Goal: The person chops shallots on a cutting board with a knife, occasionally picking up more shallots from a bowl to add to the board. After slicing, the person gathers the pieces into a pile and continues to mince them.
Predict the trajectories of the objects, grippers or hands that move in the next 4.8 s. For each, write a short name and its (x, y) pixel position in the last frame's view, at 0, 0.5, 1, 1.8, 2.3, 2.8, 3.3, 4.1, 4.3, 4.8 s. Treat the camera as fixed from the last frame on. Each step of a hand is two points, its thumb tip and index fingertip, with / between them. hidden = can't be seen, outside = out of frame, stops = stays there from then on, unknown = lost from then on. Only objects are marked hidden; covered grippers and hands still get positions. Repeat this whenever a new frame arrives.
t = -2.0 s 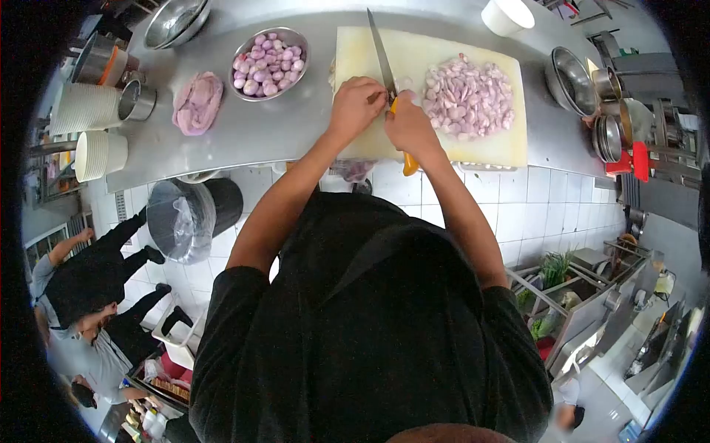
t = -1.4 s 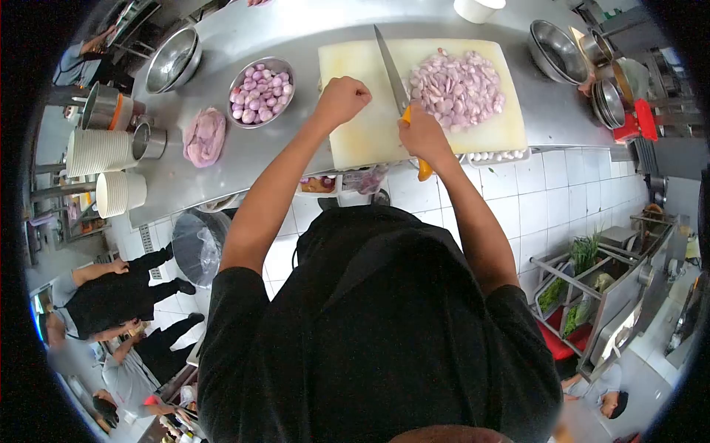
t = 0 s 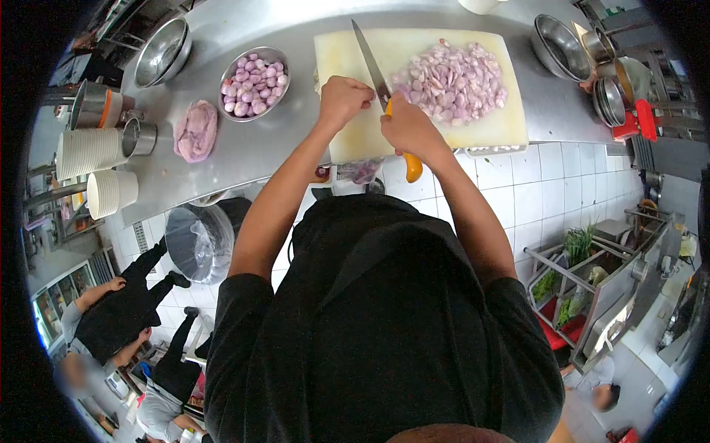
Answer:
knife with orange handle: (383, 92) (380, 91) (380, 95) (377, 90) (407, 97) (408, 97) (402, 96) (391, 105) (394, 107) (385, 98)
peeled shallot: hidden hidden hidden hidden hidden hidden (326, 92) (374, 101) stops
left hand: (370, 93)/(370, 93) (371, 91)/(370, 92) (370, 93)/(369, 94) (336, 94)/(332, 85) (237, 107)/(236, 96) (235, 107)/(232, 100) (329, 98)/(326, 79) (373, 104)/(372, 94) stops
right hand: (387, 121)/(394, 114) (384, 120)/(391, 114) (386, 123)/(392, 120) (381, 120)/(388, 112) (410, 125)/(417, 112) (411, 124)/(418, 115) (404, 120)/(415, 111) (394, 131)/(406, 120) (396, 132)/(408, 121) (389, 123)/(399, 115)

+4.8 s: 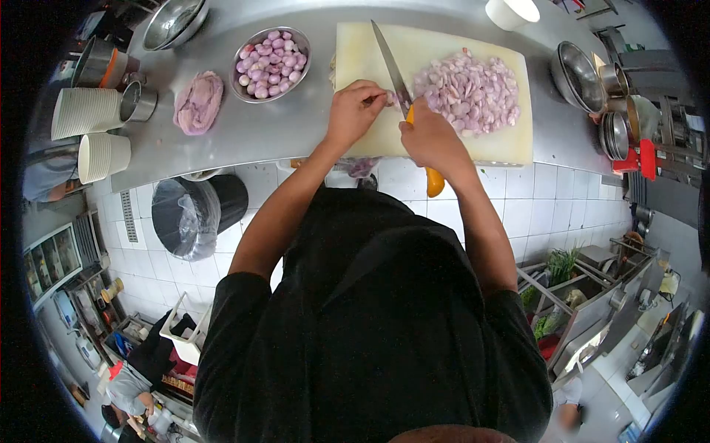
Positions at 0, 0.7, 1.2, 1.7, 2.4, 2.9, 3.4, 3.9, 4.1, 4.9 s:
knife with orange handle: (404, 100) (399, 91) (414, 101) (402, 108) (397, 93) (389, 91) (393, 94) (388, 93) (391, 95) (416, 97)
right hand: (404, 125)/(414, 118) (398, 120)/(408, 112) (413, 124)/(425, 116) (404, 136)/(416, 127) (399, 120)/(410, 112) (392, 118)/(404, 109) (395, 122)/(405, 116) (391, 119)/(401, 110) (395, 122)/(404, 114) (412, 121)/(424, 114)

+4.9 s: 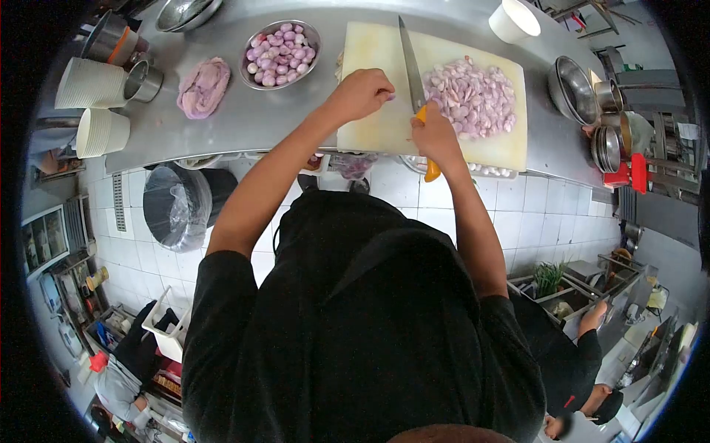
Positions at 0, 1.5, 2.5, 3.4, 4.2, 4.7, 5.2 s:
knife with orange handle: (418, 97) (405, 101) (400, 103) (400, 109) (395, 102) (411, 85) (426, 91)
left hand: (386, 96)/(391, 91) (387, 96)/(387, 98) (387, 94)/(388, 98) (386, 94)/(388, 99) (385, 95)/(387, 98) (385, 94)/(385, 91) (321, 104)/(321, 96)
right hand: (413, 120)/(424, 114) (405, 130)/(415, 125) (402, 131)/(410, 127) (402, 137)/(410, 134) (392, 128)/(402, 123) (407, 109)/(419, 102) (423, 115)/(431, 105)

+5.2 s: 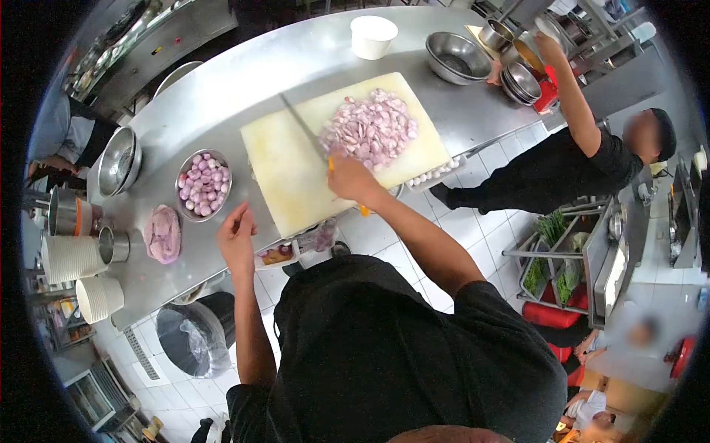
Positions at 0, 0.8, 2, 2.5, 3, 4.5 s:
knife with orange handle: (323, 153) (298, 164) (299, 156) stops
white paper bowl: hidden (86, 311) hidden (206, 69) (315, 65) (333, 67)
left hand: (248, 213)/(246, 206) (72, 325)/(78, 332) unknown
right hand: (331, 174)/(334, 161) (306, 190)/(312, 170) (308, 186)/(316, 167) (311, 185)/(319, 168) (316, 191)/(320, 172) (313, 185)/(320, 169)

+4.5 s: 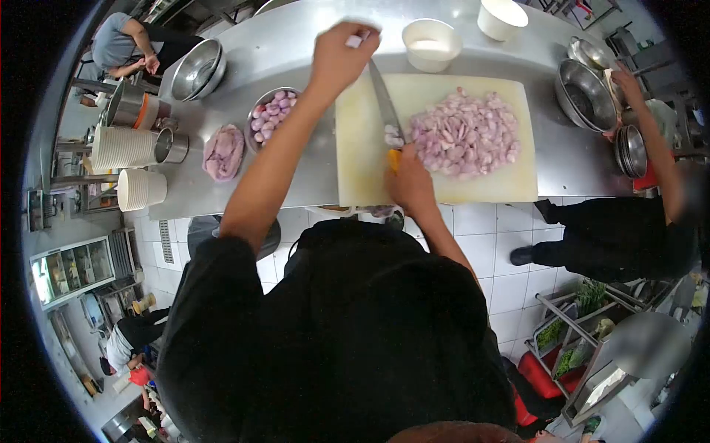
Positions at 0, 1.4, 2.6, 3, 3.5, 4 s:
knife with orange handle: (392, 133) (391, 143) (371, 145) (373, 140) (371, 143) (366, 142)
left hand: (382, 39)/(379, 32) (268, 114)/(271, 103) (360, 153)/(360, 146) (357, 153)/(357, 149) stops
right hand: (392, 168)/(405, 154) (389, 171)/(402, 157) (372, 173)/(386, 161) (371, 168)/(386, 161) (370, 169)/(383, 161) (364, 168)/(377, 161)

